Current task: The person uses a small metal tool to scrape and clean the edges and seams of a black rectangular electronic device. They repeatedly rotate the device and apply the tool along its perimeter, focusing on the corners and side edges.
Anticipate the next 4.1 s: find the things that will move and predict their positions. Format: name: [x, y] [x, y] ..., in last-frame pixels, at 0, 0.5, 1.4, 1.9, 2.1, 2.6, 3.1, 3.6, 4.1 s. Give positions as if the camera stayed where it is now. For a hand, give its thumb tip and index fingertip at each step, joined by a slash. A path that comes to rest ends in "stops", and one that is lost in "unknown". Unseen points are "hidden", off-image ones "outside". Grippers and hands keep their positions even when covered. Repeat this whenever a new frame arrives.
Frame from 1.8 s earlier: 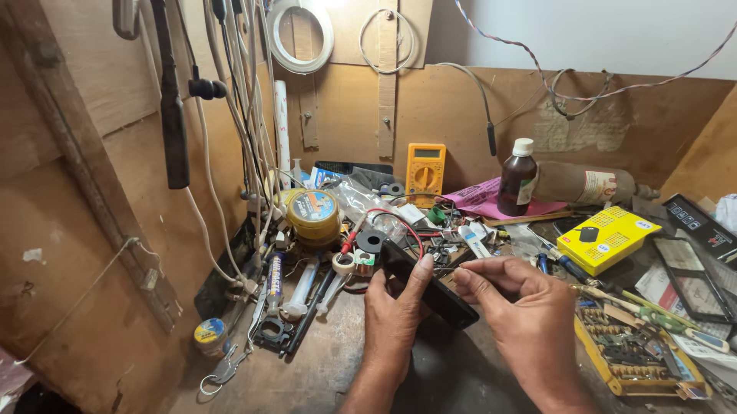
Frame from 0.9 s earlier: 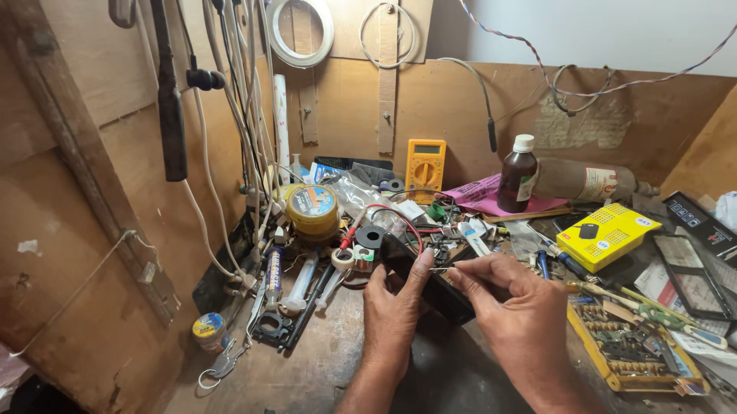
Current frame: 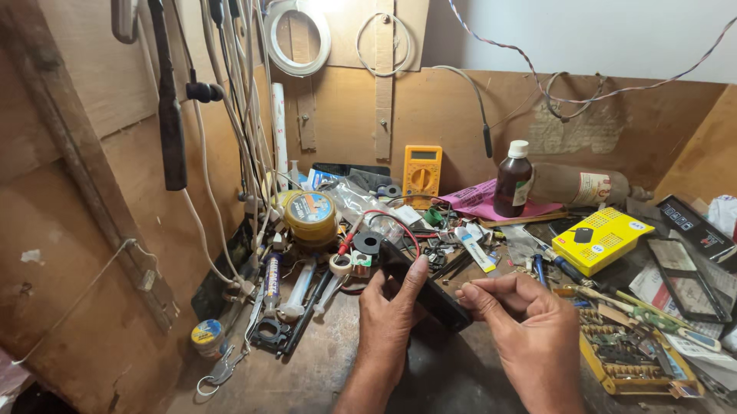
black smartphone: [425, 287] [424, 289] [426, 289] [424, 294] [424, 296] [434, 296] [441, 300] stops
thin metal ejector pin: [451, 289] [447, 286] [472, 291] [485, 294] [472, 301] [474, 325] [479, 306] [464, 306] [460, 306]
left hand: [420, 263]/[420, 266] [420, 265]/[419, 269] [430, 265]/[419, 270] [418, 272]/[418, 272] [412, 269]/[419, 271] [427, 264]/[428, 267] [444, 271]/[440, 276] [438, 274]/[441, 278] [438, 276]/[440, 278]
right hand: [470, 291]/[470, 288] [463, 294]/[467, 290] [463, 293]/[462, 288] [505, 297]/[501, 298] [491, 307]/[489, 302] [487, 320]/[486, 315] [498, 320]/[498, 309] [478, 319]/[479, 309] [475, 320]/[479, 309]

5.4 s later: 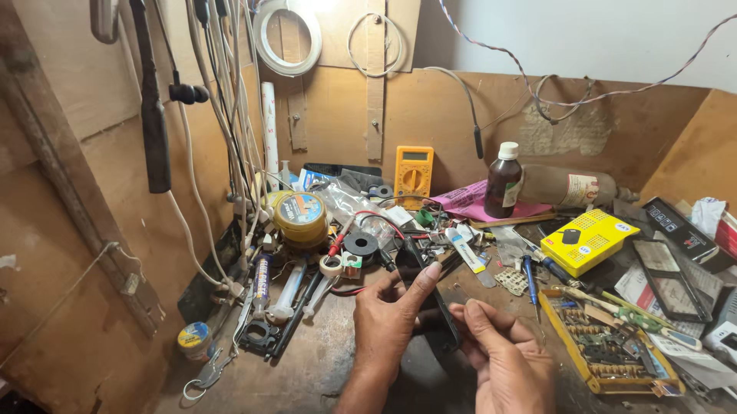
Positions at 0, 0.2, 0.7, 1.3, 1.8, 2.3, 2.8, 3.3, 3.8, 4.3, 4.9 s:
black smartphone: [430, 297] [427, 299] [420, 296] [423, 296] [421, 298] [424, 297] [426, 298] [432, 297] [424, 307] stops
thin metal ejector pin: hidden hidden [437, 296] [436, 292] [428, 297] [453, 297] [437, 286] [439, 288] [456, 302] [454, 310] [564, 312]
left hand: [432, 270]/[428, 275] [427, 270]/[429, 279] [412, 269]/[421, 279] [414, 268]/[422, 274] [414, 269]/[419, 270] [419, 270]/[422, 271] [423, 271]/[428, 269] [432, 272]/[427, 272] [444, 282]/[416, 275] [447, 285]/[412, 276] [449, 289]/[403, 277]
right hand: [474, 312]/[475, 309] [477, 312]/[477, 309] [456, 305]/[455, 300] [451, 302]/[452, 296] [449, 299]/[449, 294] [469, 299]/[469, 289] [454, 296]/[452, 285] [453, 296]/[455, 285] [470, 311]/[471, 303] [465, 315]/[467, 310] [570, 318]/[579, 318]

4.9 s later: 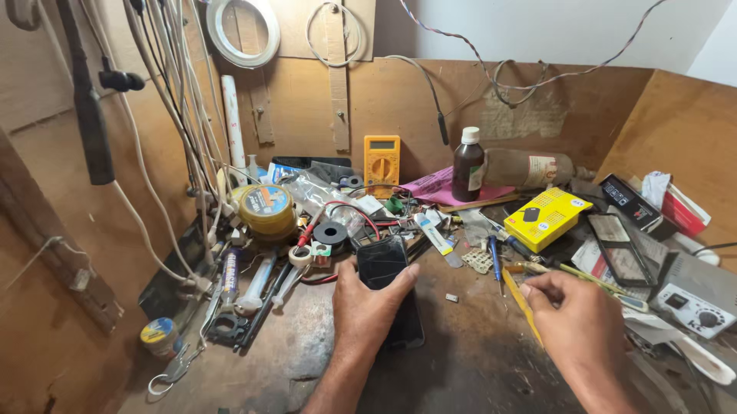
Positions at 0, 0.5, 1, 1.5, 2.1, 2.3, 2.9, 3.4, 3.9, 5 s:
black smartphone: [390, 292] [399, 291] [407, 288] [407, 282] [402, 279] [404, 294] [407, 300] [405, 298] [402, 293] [390, 290]
small SIM card tray: hidden hidden hidden hidden hidden hidden [436, 325] [437, 322] [462, 300] [462, 306]
left hand: [413, 269]/[370, 262] [422, 274]/[373, 264] [430, 273]/[379, 258] [435, 279]/[386, 262] [425, 278]/[377, 235] [429, 287]/[378, 259] [430, 284]/[377, 263] [431, 281]/[380, 261] [427, 276]/[377, 258] [385, 249]/[382, 238]
right hand: [526, 289]/[534, 289] [447, 318]/[448, 321] [441, 310]/[446, 328] [437, 310]/[452, 344] [392, 289]/[404, 287] [427, 321]/[441, 326] [439, 322]/[446, 341] [441, 318]/[447, 339] [473, 295]/[471, 306] [426, 325]/[423, 310]

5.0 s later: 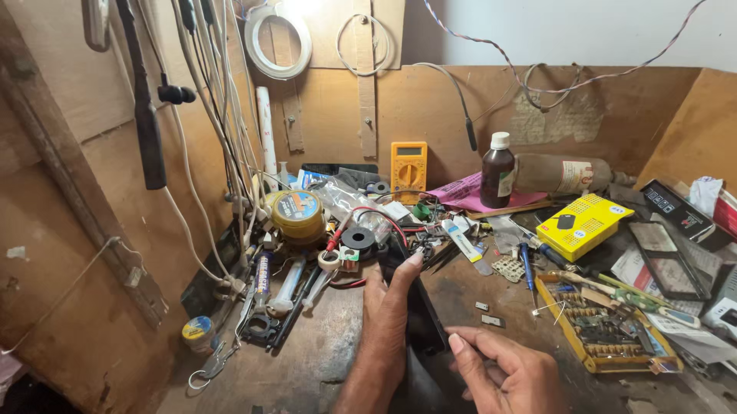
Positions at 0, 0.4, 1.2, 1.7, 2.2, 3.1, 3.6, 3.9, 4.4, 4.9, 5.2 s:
black smartphone: [417, 301] [416, 303] [417, 299] [416, 298] [415, 297] [416, 297] [434, 298] [440, 308] [421, 288] [415, 282] [413, 284]
left hand: [413, 260]/[409, 248] [412, 262]/[407, 249] [425, 263]/[416, 254] [424, 264]/[407, 245] [426, 263]/[413, 258] [427, 266]/[411, 258] [376, 259]/[410, 253] [407, 279]/[442, 311] [420, 256]/[429, 252] [418, 259]/[424, 262] [414, 260]/[408, 245]
right hand: [454, 339]/[451, 323] [451, 341]/[450, 327] [454, 342]/[455, 330] [447, 326]/[451, 323] [446, 317]/[448, 309] [441, 298]/[445, 294] [453, 326]/[456, 306] [494, 310]/[478, 287] [479, 251]/[484, 241] [466, 249]/[476, 233] [470, 237]/[477, 233]

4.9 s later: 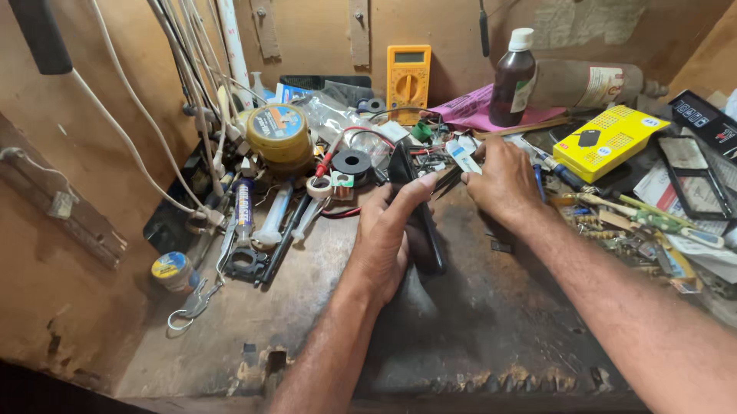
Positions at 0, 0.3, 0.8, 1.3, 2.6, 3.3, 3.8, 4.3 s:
black smartphone: [417, 209] [414, 212] [443, 220] [437, 223] [440, 230] stops
flat metal pry tool with white, blue and yellow label: [465, 159] [474, 148] [509, 245] [477, 211] [458, 192] [465, 218] [462, 208] [449, 199]
left hand: [423, 183]/[427, 187] [418, 184]/[408, 169] [436, 175]/[421, 160] [407, 175]/[411, 167] [402, 175]/[412, 172] [422, 177]/[412, 168] [408, 174]/[413, 172] [399, 174]/[415, 172]
right hand: [468, 175]/[480, 157] [476, 159]/[484, 156] [503, 242]/[501, 241] [472, 211]/[469, 210] [453, 193]/[455, 190] [460, 219]/[463, 227] [458, 208]/[458, 209] [448, 201]/[447, 199]

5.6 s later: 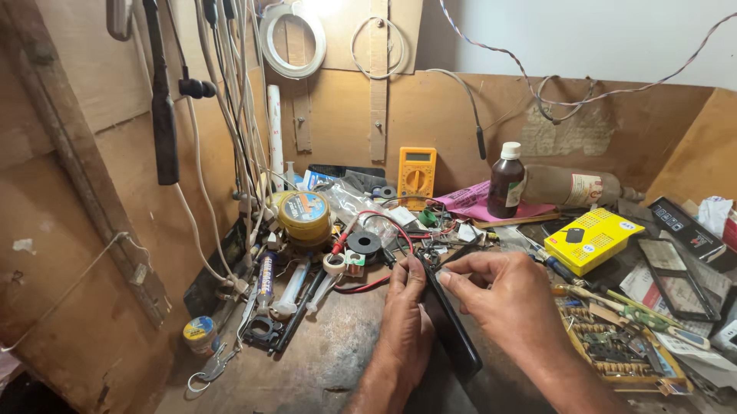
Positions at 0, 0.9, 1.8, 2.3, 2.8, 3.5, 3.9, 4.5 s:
black smartphone: [448, 319] [448, 319] [448, 318] [448, 316] [447, 320] [448, 319] [459, 295] [461, 301]
flat metal pry tool with white, blue and yellow label: [443, 276] [450, 293] [478, 318] [454, 290] [455, 295] [456, 294] [472, 277] [469, 279]
left hand: [410, 260]/[424, 258] [412, 260]/[424, 259] [415, 260]/[429, 265] [418, 257]/[431, 259] [415, 256]/[429, 260] [417, 258]/[430, 262] [436, 234]/[454, 239] [436, 237]/[449, 244]
right hand: [440, 272]/[448, 275] [448, 293]/[448, 295] [462, 295]/[458, 303] [455, 289]/[460, 287] [454, 293]/[455, 300] [454, 298]/[459, 288] [471, 280]/[472, 284] [468, 283]/[473, 286]

